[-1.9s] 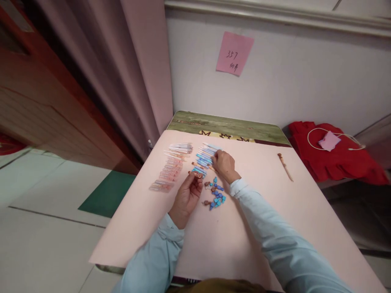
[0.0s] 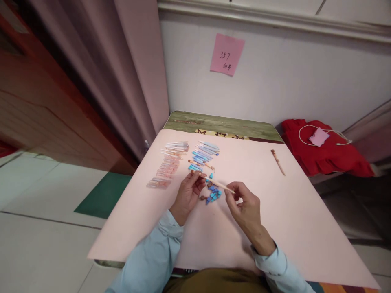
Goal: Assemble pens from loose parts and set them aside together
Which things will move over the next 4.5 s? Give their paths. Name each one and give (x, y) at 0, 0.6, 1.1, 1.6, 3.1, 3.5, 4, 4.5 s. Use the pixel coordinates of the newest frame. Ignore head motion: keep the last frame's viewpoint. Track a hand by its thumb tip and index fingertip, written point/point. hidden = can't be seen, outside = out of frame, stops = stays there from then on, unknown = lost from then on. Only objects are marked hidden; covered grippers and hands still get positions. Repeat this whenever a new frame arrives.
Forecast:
left hand: (200, 172)/(198, 174) (204, 175)/(202, 176) (206, 176)/(204, 177) (209, 178)/(206, 179) stops

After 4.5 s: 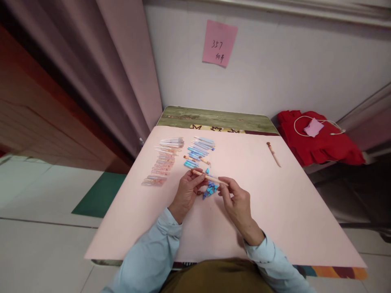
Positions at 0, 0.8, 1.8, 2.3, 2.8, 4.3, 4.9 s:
peach pen barrel: (215, 181) (214, 182) (221, 190) (232, 192) (225, 190) (227, 195) (228, 196)
peach pen top with brown end: (197, 173) (196, 171) (208, 168) (222, 170) (215, 167) (217, 174) (221, 175)
left hand: (206, 175)/(201, 172) (205, 175)/(201, 172) (216, 176)/(215, 177) (226, 177)/(227, 179) (221, 176)/(222, 178) (227, 182)/(225, 184) (227, 181)/(229, 188)
right hand: (222, 186)/(220, 180) (218, 187)/(215, 180) (229, 185)/(218, 196) (238, 189)/(228, 199) (231, 191)/(225, 200) (225, 202)/(228, 206) (234, 200)/(227, 208)

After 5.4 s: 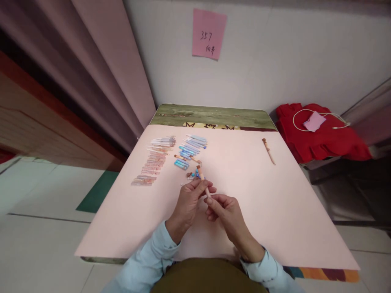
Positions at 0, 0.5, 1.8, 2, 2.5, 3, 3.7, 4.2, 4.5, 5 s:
peach pen barrel: (207, 191) (180, 173) (170, 180) (172, 183) (177, 186) (165, 184) (189, 188) (189, 200) (173, 206) (168, 213)
peach pen top with brown end: (200, 172) (173, 153) (173, 165) (175, 166) (182, 169) (167, 168) (184, 172) (185, 183) (167, 185) (166, 192)
left hand: (208, 182)/(211, 186) (180, 159)/(184, 164) (174, 167)/(178, 169) (175, 168)/(180, 169) (181, 170)/(186, 173) (166, 166)/(174, 165) (185, 174)/(189, 173) (187, 180)/(189, 183) (170, 181)/(176, 182) (167, 183)/(177, 187)
right hand: (207, 199)/(205, 205) (215, 175)/(209, 181) (212, 160)/(210, 162) (215, 165)/(214, 168) (216, 170)/(216, 171) (202, 168)/(201, 170) (187, 201)/(192, 205) (190, 212)/(194, 217) (189, 213)/(190, 219) (207, 187)/(206, 186)

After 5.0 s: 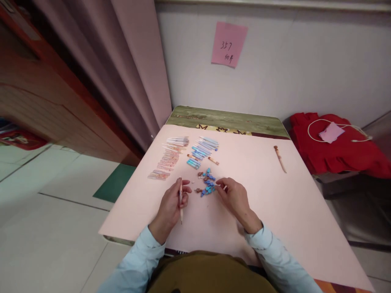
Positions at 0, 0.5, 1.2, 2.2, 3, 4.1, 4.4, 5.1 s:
peach pen barrel: (181, 205) (179, 206) (186, 200) hidden (186, 191) stops
peach pen top with brown end: (181, 186) (181, 185) (191, 179) hidden (187, 172) (190, 173) stops
left hand: (182, 178)/(190, 182) (183, 181)/(191, 184) (195, 178)/(198, 181) (215, 196)/(217, 200) (189, 173)/(193, 174) stops
right hand: (218, 186)/(216, 185) (201, 190)/(201, 192) (211, 191)/(212, 178) (216, 193)/(210, 190) (218, 185)/(217, 183) (222, 191)/(215, 185) (220, 192)/(212, 189) (218, 191)/(209, 183)

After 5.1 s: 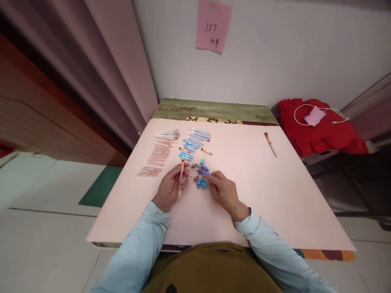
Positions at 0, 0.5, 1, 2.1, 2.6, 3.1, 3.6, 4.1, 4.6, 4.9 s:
peach pen top with brown end: (183, 165) (182, 166) (191, 171) (192, 170) (183, 165) (178, 161) (181, 163) stops
left hand: (183, 167)/(188, 165) (183, 167)/(188, 166) (191, 171)/(196, 166) (191, 173)/(198, 168) (183, 167)/(188, 167) (179, 165)/(183, 162) (181, 166)/(188, 164) (183, 170)/(188, 163) stops
right hand: (213, 182)/(203, 175) (208, 181)/(206, 179) (211, 179)/(210, 181) (216, 176)/(214, 174) (212, 178)/(209, 176) (213, 182)/(212, 179) (210, 180)/(209, 181) (195, 181)/(194, 181) (218, 161)/(215, 162) (215, 166)/(214, 164)

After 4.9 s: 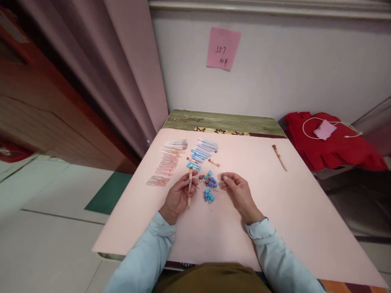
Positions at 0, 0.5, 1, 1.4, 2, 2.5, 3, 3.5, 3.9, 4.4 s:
peach pen barrel: (189, 191) (190, 191) (197, 196) (201, 189) (208, 210) (188, 181) (189, 181) (194, 182) (191, 186) (189, 188)
peach pen top with brown end: (191, 173) (192, 173) (206, 178) (216, 183) (213, 193) (188, 159) (191, 166) (198, 169) (194, 172) (191, 173)
small brown pen cap: (222, 178) (220, 178) (214, 177) hidden hidden hidden hidden hidden hidden hidden
left hand: (191, 182)/(196, 173) (192, 181)/(197, 175) (203, 185)/(207, 185) (195, 180)/(205, 182) (215, 202)/(214, 205) (192, 173)/(195, 174) (197, 178)/(198, 174) (202, 183)/(203, 180) (198, 187)/(199, 182) (197, 187)/(197, 185)
right hand: (224, 177)/(222, 176) (221, 181)/(220, 174) (217, 179)/(212, 176) (220, 182)/(217, 181) (214, 184)/(215, 191) (217, 164)/(216, 162) (217, 174)/(212, 172) (227, 181)/(218, 177) (224, 183)/(218, 179) (229, 204)/(228, 202)

